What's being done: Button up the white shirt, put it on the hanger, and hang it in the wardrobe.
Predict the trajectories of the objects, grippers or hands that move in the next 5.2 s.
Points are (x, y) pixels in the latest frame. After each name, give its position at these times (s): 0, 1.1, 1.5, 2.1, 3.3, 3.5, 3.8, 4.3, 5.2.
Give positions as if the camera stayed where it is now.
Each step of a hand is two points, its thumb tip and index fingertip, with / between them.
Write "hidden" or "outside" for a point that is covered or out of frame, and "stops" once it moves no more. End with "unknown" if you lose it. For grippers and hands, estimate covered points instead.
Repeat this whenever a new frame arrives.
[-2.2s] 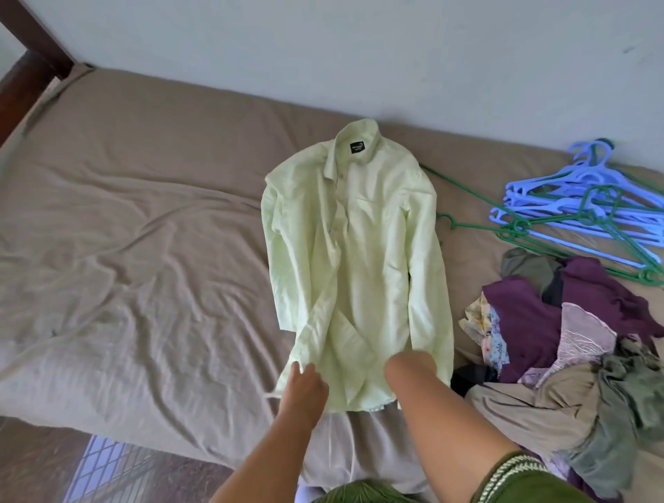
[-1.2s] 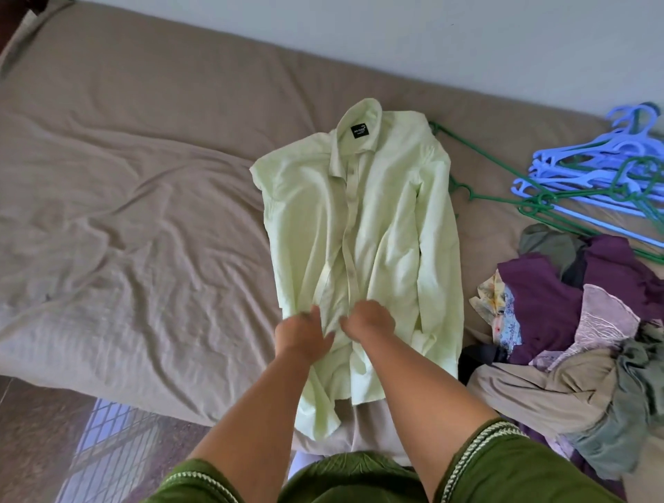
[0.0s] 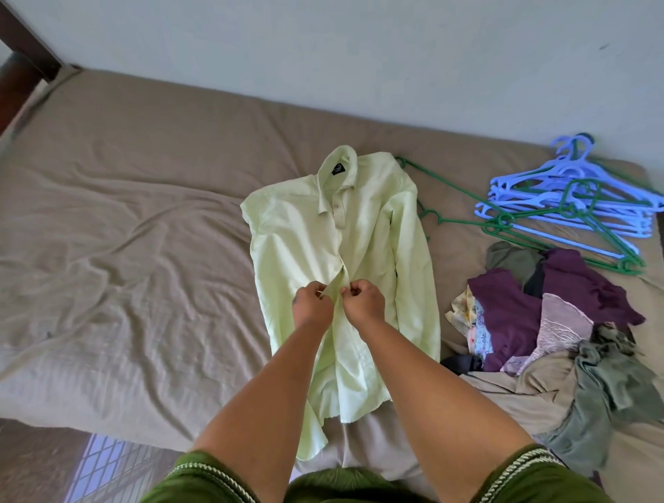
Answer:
pale green-white button-up shirt: (342, 270) (347, 292) (354, 301) (351, 300) (349, 300) (348, 299) (347, 297) (347, 296) (348, 288)
left hand: (319, 299)/(326, 289) (328, 351)/(329, 341) (330, 359)/(336, 340) (329, 365)/(340, 353) (344, 343)/(346, 346) (334, 348)/(337, 352) (336, 342)/(339, 347) (335, 339)/(337, 341) (339, 334)/(343, 340)
right hand: (346, 285)/(348, 288) (349, 354)/(347, 341) (375, 356)/(367, 338) (371, 363)/(366, 348) (350, 341)/(357, 357) (359, 332)/(360, 334) (346, 338)/(348, 338) (342, 339)/(345, 344) (342, 335)/(347, 334)

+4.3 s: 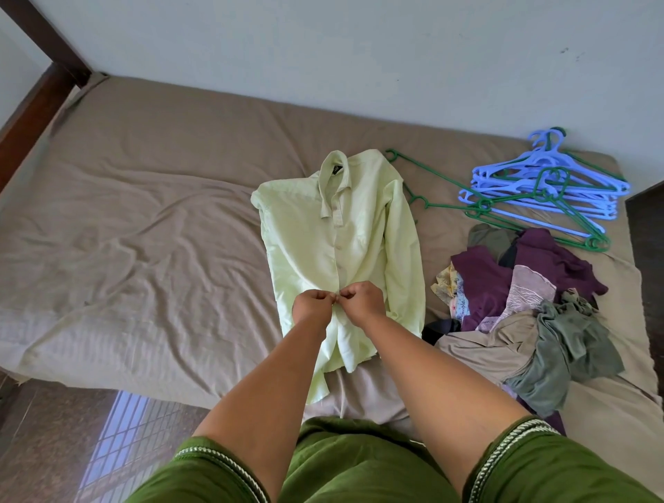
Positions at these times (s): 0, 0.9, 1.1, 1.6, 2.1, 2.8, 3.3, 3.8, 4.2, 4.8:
pale green-white button-up shirt: (340, 259) (341, 253) (341, 253) (341, 255) (344, 265) (347, 284) (351, 281) (353, 276) (351, 273) (349, 272)
left hand: (331, 295)/(332, 297) (334, 292)/(337, 295) (332, 289)/(336, 294) (333, 286)/(329, 290) (339, 347)/(337, 356) (344, 328)/(344, 334) (349, 318)/(349, 326) (346, 320)/(348, 325) (350, 308)/(349, 314) (349, 307)/(351, 310)
right hand: (336, 295)/(339, 299) (336, 291)/(340, 291) (333, 288)/(339, 288) (335, 289)/(338, 295) (342, 346)/(356, 350) (350, 325)/(357, 321) (350, 316)/(359, 318) (362, 305)/(373, 314) (351, 305)/(365, 320) (361, 308)/(357, 307)

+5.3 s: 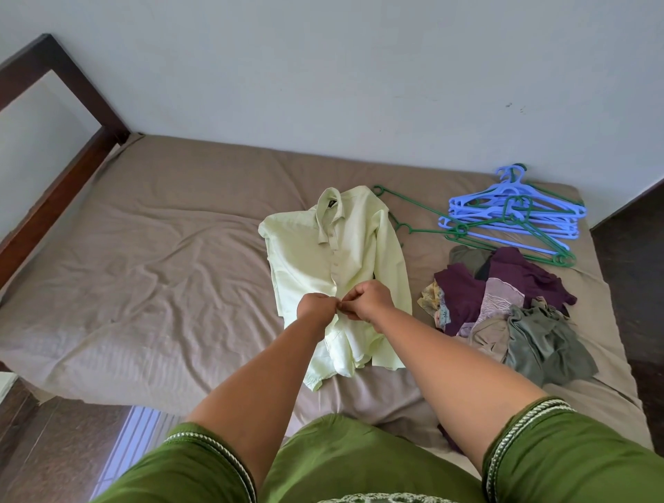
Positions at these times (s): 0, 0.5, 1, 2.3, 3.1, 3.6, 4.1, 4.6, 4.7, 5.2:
pale green-white button-up shirt: (335, 273) (336, 266) (335, 266) (345, 276) (324, 279) (348, 319) (352, 308) (353, 302) (352, 302) (347, 301)
left hand: (336, 303)/(338, 307) (336, 290)/(337, 300) (331, 289)/(333, 297) (393, 346)/(383, 334) (385, 283)/(385, 284) (382, 260)/(379, 245) (379, 225)/(380, 227) (367, 216)/(374, 213) (371, 217)/(377, 212) (384, 219)/(388, 207)
right hand: (338, 307)/(345, 305) (341, 288)/(348, 299) (341, 289)/(336, 298) (395, 358)/(390, 361) (403, 290)/(406, 277) (396, 251)/(401, 245) (400, 207)/(400, 203) (383, 214)/(388, 187) (385, 213)/(391, 195) (390, 217)/(393, 210)

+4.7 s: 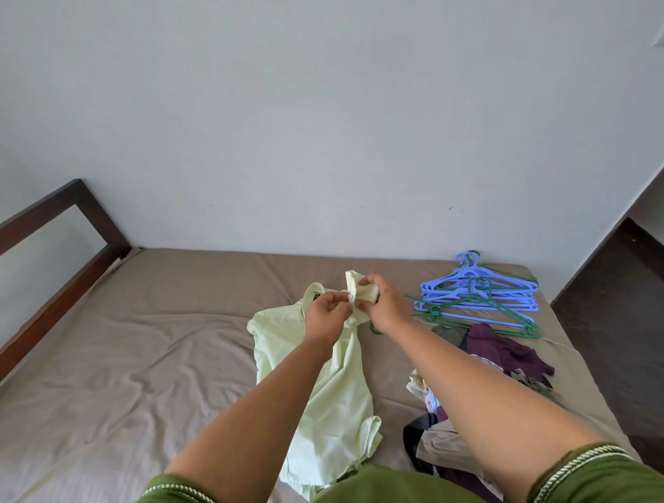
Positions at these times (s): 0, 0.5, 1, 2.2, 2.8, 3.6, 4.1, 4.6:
left hand: (346, 306)/(350, 302) (356, 307)/(359, 297) (348, 304)/(340, 307) (348, 300)/(352, 302) (352, 294)/(346, 288) (341, 300)/(339, 293) (360, 310)/(348, 301) (359, 295)/(346, 281)
right hand: (358, 302)/(361, 286) (362, 305)/(364, 299) (374, 309)/(372, 304) (353, 296)/(352, 297) (356, 289)/(357, 289) (350, 297)/(354, 294) (358, 288)/(362, 288) (363, 281)/(368, 277)

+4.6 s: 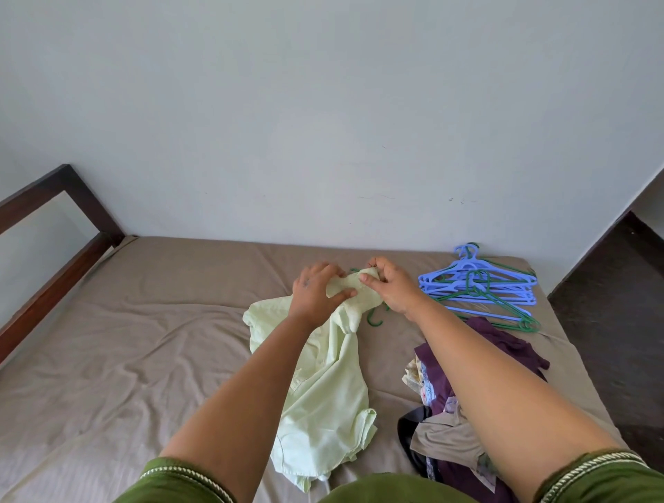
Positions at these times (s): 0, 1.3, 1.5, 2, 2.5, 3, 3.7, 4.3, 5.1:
pale green-white button-up shirt: (325, 373) (328, 376) (331, 378) (322, 384) (306, 367) (310, 365) (312, 357) (321, 360) (318, 389)
left hand: (356, 292)/(343, 276) (347, 281)/(352, 290) (350, 283)/(348, 294) (349, 317)/(354, 322) (256, 419)/(235, 417) (251, 444)/(240, 442) (318, 418)/(321, 410) (279, 385)/(276, 393) (267, 360)/(268, 362)
right hand: (360, 277)/(366, 273) (347, 278)/(358, 284) (350, 280)/(361, 287) (353, 327)/(357, 312) (322, 419)/(312, 397) (302, 425)/(297, 422) (317, 381)/(314, 367) (298, 425)/(295, 399) (278, 358)/(280, 353)

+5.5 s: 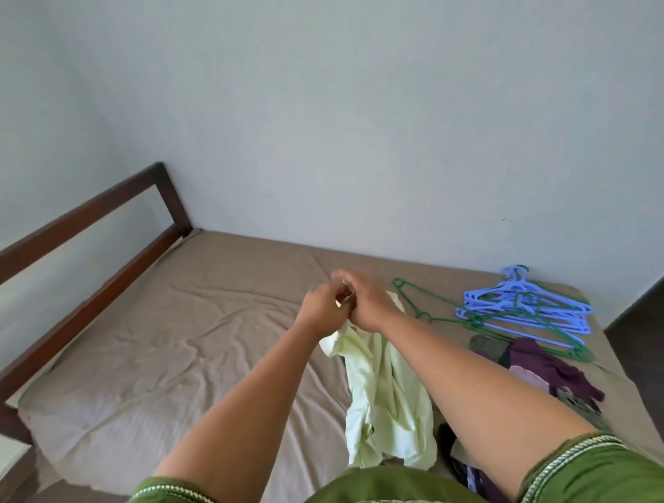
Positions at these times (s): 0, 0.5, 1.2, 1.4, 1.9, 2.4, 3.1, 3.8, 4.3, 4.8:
pale green-white button-up shirt: (384, 384) (385, 374) (390, 364) (389, 363) (389, 362) (388, 368) (388, 373) stops
left hand: (349, 299)/(350, 302) (373, 295)/(363, 282) (363, 282)/(375, 287) (349, 273)/(356, 282) (357, 276)/(358, 276) (356, 278)/(356, 278) (370, 287)/(361, 283) (354, 284)/(355, 279) (362, 282)/(362, 287) (355, 284)/(358, 290)
right hand: (349, 305)/(336, 272) (377, 280)/(367, 273) (376, 272)/(364, 250) (371, 269)/(381, 262) (367, 267)/(370, 259) (367, 271)/(367, 275) (360, 281)/(369, 280) (353, 280)/(365, 277) (371, 278)/(373, 270) (366, 280)/(375, 287)

